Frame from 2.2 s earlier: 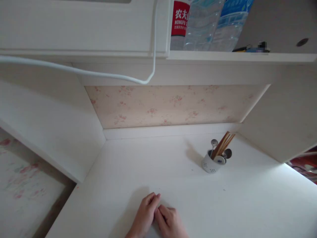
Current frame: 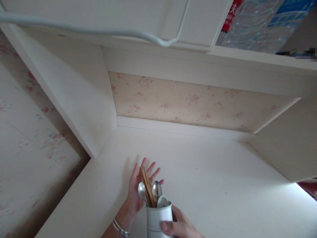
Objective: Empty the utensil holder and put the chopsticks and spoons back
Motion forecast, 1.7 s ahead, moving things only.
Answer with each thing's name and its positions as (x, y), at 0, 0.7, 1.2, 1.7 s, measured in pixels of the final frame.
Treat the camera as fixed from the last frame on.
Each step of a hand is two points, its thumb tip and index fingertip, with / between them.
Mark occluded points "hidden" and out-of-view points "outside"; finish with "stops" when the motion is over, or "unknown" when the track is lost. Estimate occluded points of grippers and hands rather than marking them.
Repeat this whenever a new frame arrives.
perforated metal utensil holder: (159, 221) (164, 216) (167, 213) (165, 215)
white ceramic spoon: (162, 202) (153, 180) stops
small metal spoon: (143, 192) (140, 187) (140, 184) (140, 182)
left hand: (140, 165)/(147, 159) (143, 166)/(149, 166) (140, 168)/(147, 168) (139, 167)/(146, 168)
right hand: (166, 227)/(154, 214) (170, 202)/(160, 213) (173, 196)/(157, 204) (172, 200)/(156, 213)

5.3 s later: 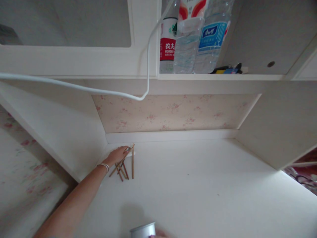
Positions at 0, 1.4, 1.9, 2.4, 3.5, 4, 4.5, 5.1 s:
wooden chopstick: (133, 161) (149, 157) (141, 161) (135, 164) stops
left hand: (128, 151)/(128, 151) (110, 225)/(112, 217) (115, 225)/(116, 219) (115, 226)/(117, 220) (155, 195)/(157, 202) (156, 193)/(155, 203) (156, 195)/(157, 206) (154, 201)/(156, 211)

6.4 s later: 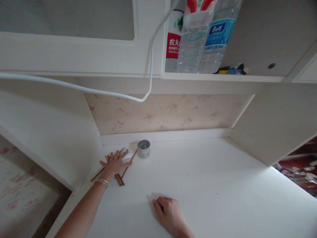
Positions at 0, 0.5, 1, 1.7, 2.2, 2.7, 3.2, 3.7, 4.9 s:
perforated metal utensil holder: (144, 149) (144, 149) (144, 149) (144, 149) (144, 149) (159, 165) (161, 187) stops
white ceramic spoon: (128, 157) (130, 169) (135, 203) (137, 201) (134, 203) stops
small metal spoon: (125, 152) (128, 164) (127, 188) (131, 190) (128, 194) stops
wooden chopstick: (98, 175) (97, 195) (83, 237) (97, 210) (97, 209) (97, 209) (97, 209) hidden (121, 164)
wooden chopstick: (116, 171) (119, 178) (122, 186) (122, 197) (116, 211) stops
wooden chopstick: (130, 163) (134, 162) (136, 190) (137, 189) (131, 201) stops
wooden chopstick: (119, 180) (114, 207) outside (112, 197) (110, 222) stops
dark wooden chopstick: (121, 180) (117, 207) outside (113, 198) (113, 223) stops
light wooden chopstick: (112, 193) (112, 210) outside (110, 196) (108, 224) stops
left hand: (131, 162)/(126, 153) (128, 175)/(129, 168) (130, 211)/(128, 193) (134, 218)/(135, 206) outside outside outside (108, 200)/(111, 199) (117, 180)/(119, 170)
right hand: (154, 200)/(157, 211) (155, 202)/(157, 213) (156, 205)/(157, 214) (156, 188)/(154, 187) (146, 155)/(146, 148) (162, 169)/(161, 167) (167, 199)/(163, 193) (182, 209)/(182, 201) (178, 209)/(175, 207)

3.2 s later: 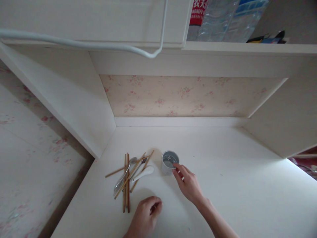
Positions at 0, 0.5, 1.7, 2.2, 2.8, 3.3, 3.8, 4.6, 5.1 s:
wooden chopstick: (116, 171) hidden (134, 139) (168, 130) (170, 146) stops
wooden chopstick: (130, 176) (130, 176) (130, 176) (130, 176) (130, 176) (130, 176) (130, 176) (128, 177) (149, 171)
left hand: (161, 202)/(163, 207) (124, 167)/(126, 167) (132, 151)/(133, 145) (170, 134)/(169, 132) (172, 148)/(171, 148) (169, 153)/(165, 147) (168, 198)/(168, 196) (168, 205)/(168, 210) (170, 206)/(171, 210)
right hand: (175, 171)/(171, 166) (188, 181)/(187, 176) (183, 181)/(181, 179) (184, 181)/(181, 180) (185, 181)/(181, 183) (184, 181)/(181, 182) (176, 180)/(173, 182) (136, 170)/(136, 171) (152, 165)/(145, 162)

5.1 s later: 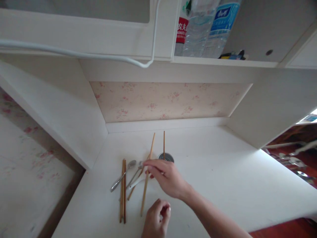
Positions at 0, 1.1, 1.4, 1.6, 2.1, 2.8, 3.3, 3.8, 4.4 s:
wooden chopstick: (148, 174) (166, 148) stops
wooden chopstick: (139, 178) (139, 178) (139, 178) (139, 178) (139, 178) (139, 178) (145, 168) (147, 167) (147, 155)
left hand: (169, 207)/(171, 211) (170, 208)/(172, 212) (170, 209)/(172, 212) (170, 209)/(172, 212) (171, 210)/(173, 213) (140, 184)/(141, 184) (141, 174)/(140, 177) (145, 170)/(144, 174) (146, 155)/(146, 158)
right hand: (151, 166)/(144, 164) (167, 146)/(164, 149) (167, 146)/(163, 150) (166, 147)/(163, 150) (168, 148)/(165, 147) (185, 172)/(182, 171) stops

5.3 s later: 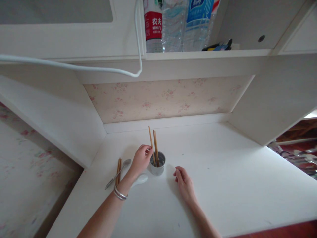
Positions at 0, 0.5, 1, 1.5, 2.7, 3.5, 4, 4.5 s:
wooden chopstick: (118, 175) (118, 175) (118, 175) (118, 175) (118, 175) (81, 192) (86, 208) (161, 137)
right hand: (177, 171)/(175, 169) (177, 171)/(174, 170) (177, 171)/(174, 171) (177, 171)/(174, 171) (110, 193)/(113, 187) (116, 186)/(116, 186) (131, 191)/(124, 192) (163, 134)/(161, 134)

